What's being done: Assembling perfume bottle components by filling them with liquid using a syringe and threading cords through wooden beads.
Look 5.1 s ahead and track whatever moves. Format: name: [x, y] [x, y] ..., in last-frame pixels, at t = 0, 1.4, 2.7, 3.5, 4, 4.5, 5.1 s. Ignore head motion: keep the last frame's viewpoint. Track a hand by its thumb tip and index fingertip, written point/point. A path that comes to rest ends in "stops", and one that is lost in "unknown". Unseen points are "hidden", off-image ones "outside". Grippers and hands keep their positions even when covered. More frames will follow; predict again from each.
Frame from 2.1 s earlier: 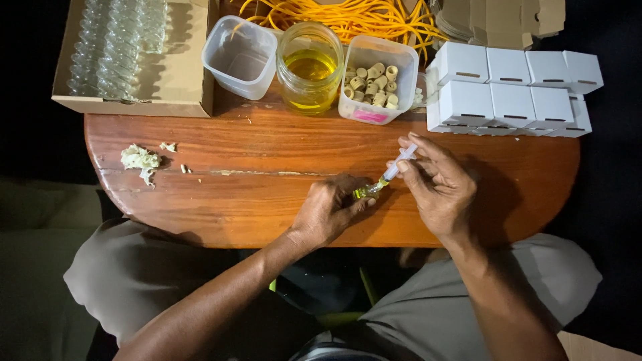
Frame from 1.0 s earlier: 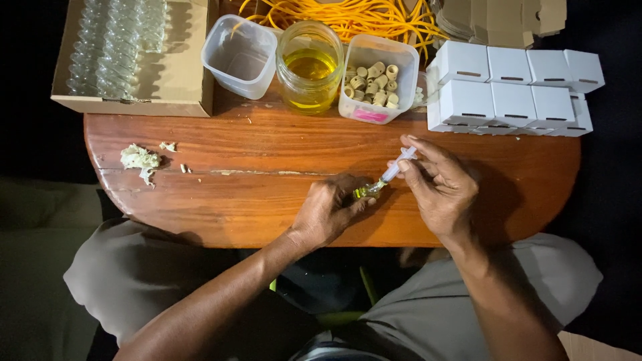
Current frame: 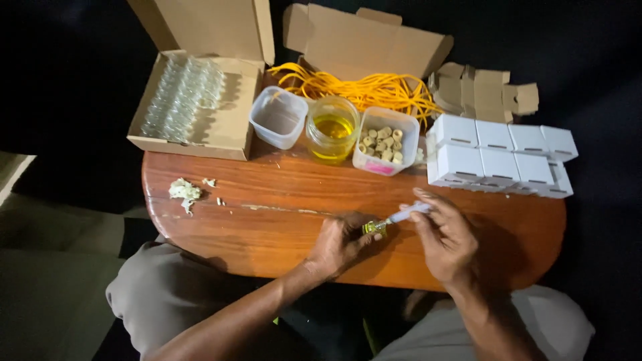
small glass perfume bottle: [374, 229] [347, 215] stops
plastic syringe: [406, 213] [345, 111] [349, 106] [365, 96] [356, 102] [357, 96] [373, 100]
left hand: [384, 236]/[381, 222] [337, 127]/[333, 117] [342, 126]/[332, 118] [349, 125]/[343, 119] [342, 122]/[338, 123] [340, 124]/[336, 120] [352, 223]/[346, 200]
right hand: [411, 216]/[420, 199] [343, 116]/[337, 105] [354, 106]/[348, 102] [381, 78]/[380, 75] [367, 90]/[363, 88] [349, 102]/[364, 76] [367, 106]/[382, 82]

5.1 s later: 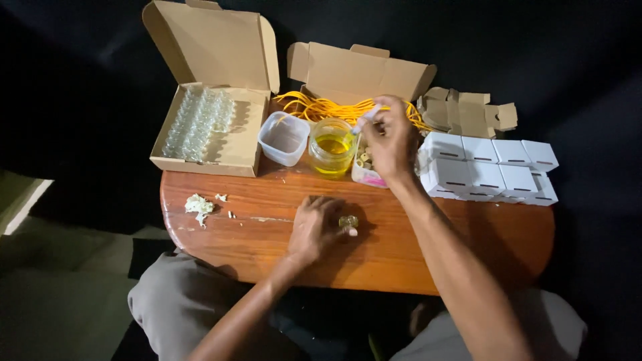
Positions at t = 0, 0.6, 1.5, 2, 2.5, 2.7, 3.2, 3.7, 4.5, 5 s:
small glass perfume bottle: [348, 223] [375, 235] stops
plastic syringe: [367, 117] [413, 210] [405, 212] [404, 213] [402, 216] [402, 216] [401, 216] [400, 217] [399, 221] [396, 222]
left hand: [353, 230]/[347, 209] [384, 242]/[377, 233] [383, 247]/[380, 238] [384, 248]/[381, 236] [383, 249]/[380, 239] [384, 249]/[380, 238] [383, 248]/[383, 235] [383, 249]/[381, 239] [383, 247]/[383, 233] [383, 243]/[379, 231]
right hand: [362, 122]/[374, 101] [419, 203]/[432, 179] [406, 213]/[419, 189] [405, 214]/[417, 190] [402, 220]/[413, 193] [401, 219]/[412, 193] [403, 218]/[413, 192] [401, 219]/[410, 195] [404, 220]/[411, 202] [400, 226]/[408, 207]

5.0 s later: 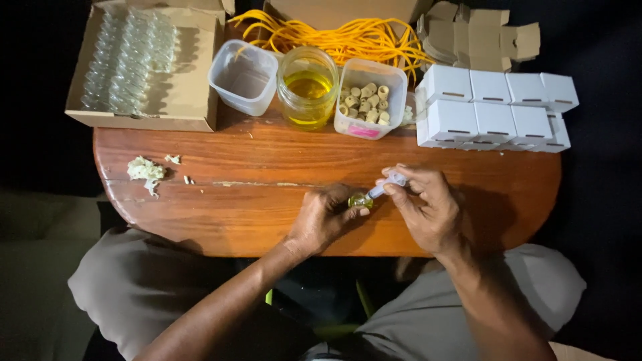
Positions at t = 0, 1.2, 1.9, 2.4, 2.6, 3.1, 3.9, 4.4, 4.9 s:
small glass perfume bottle: [360, 203] [341, 177] [327, 158] [346, 175] [347, 174] [356, 193] stops
plastic syringe: [385, 186] [248, 81] stops
small white plastic stopper: hidden hidden hidden hidden [437, 116] [365, 185] [365, 188] [362, 184] [358, 184]
left hand: [370, 208]/[365, 194] [333, 198]/[341, 173] [332, 165]/[329, 154] [345, 184]/[350, 170] [348, 184]/[354, 166] [365, 201]/[366, 187] [365, 200]/[365, 189] stops
right hand: [389, 190]/[400, 168] [271, 44]/[266, 52] [418, 111]/[419, 117] [407, 105]/[411, 110] [421, 114]/[416, 119] [372, 183]/[359, 179] [368, 191]/[362, 185] [358, 213]/[364, 177] [348, 201]/[362, 187]

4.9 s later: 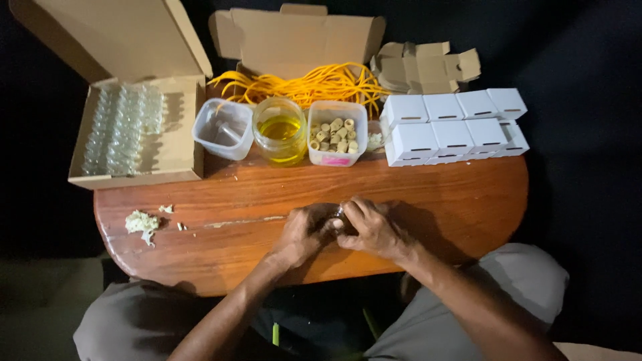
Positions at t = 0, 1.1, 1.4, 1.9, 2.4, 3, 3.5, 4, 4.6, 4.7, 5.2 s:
small glass perfume bottle: [338, 218] [329, 226] [331, 222] [315, 209] [248, 155] [284, 223] [334, 318] [315, 200] [309, 183] [327, 289] [309, 175]
small white plastic stopper: [340, 210] [329, 213] [331, 209] [312, 194] hidden hidden hidden hidden hidden hidden hidden
left hand: [342, 222]/[345, 212] [335, 229]/[328, 202] [337, 239]/[331, 196] [325, 229]/[315, 193] [284, 209]/[237, 137] [272, 184]/[244, 132] [354, 235]/[346, 155] [374, 234]/[356, 153] [306, 195]/[300, 150] [269, 190]/[277, 147] [337, 210]/[310, 169]
right hand: [333, 227]/[344, 212] [332, 233]/[329, 207] [335, 231]/[334, 202] [339, 216]/[334, 181] [333, 203]/[329, 188] stops

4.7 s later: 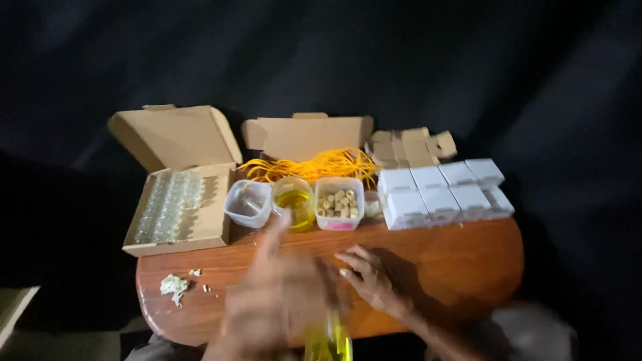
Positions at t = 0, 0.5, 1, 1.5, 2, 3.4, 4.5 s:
small glass perfume bottle: [328, 341] [309, 237] [328, 288] [332, 293] [307, 234] [292, 229] [306, 256]
left hand: [280, 251]/[288, 218] [331, 264]/[310, 233] [332, 314]/[329, 269] [334, 294]/[329, 253] [330, 255]/[314, 223] [314, 246]/[306, 225] [311, 272]/[306, 273]

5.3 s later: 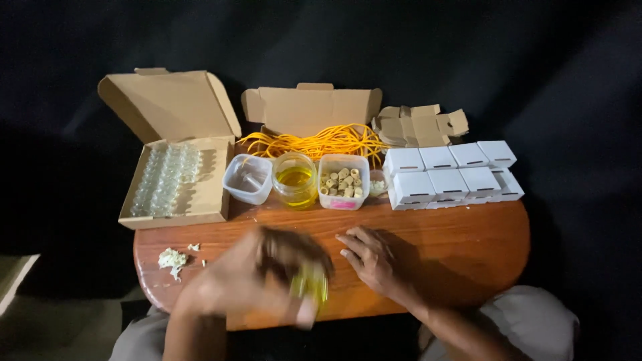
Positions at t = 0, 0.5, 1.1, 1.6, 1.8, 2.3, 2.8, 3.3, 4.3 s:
small glass perfume bottle: [310, 285] [320, 271] [306, 238] [338, 248] [340, 247] [343, 247] [347, 241] [348, 254] [344, 243]
small white plastic stopper: hidden hidden hidden [348, 234] [343, 236] [347, 242] [345, 236] [343, 239] [337, 243]
crumpled white tissue wad: [173, 259] [173, 259] [173, 259] [173, 259] [173, 259] [173, 259] [184, 252] [349, 245] [279, 257]
left hand: [311, 290]/[316, 271] [297, 265]/[324, 260] [322, 245]/[305, 226] [348, 261]/[345, 229] [349, 260]/[342, 221] [288, 276]/[283, 229] [186, 257]/[178, 265] [343, 253]/[349, 238] [280, 269]/[277, 279]

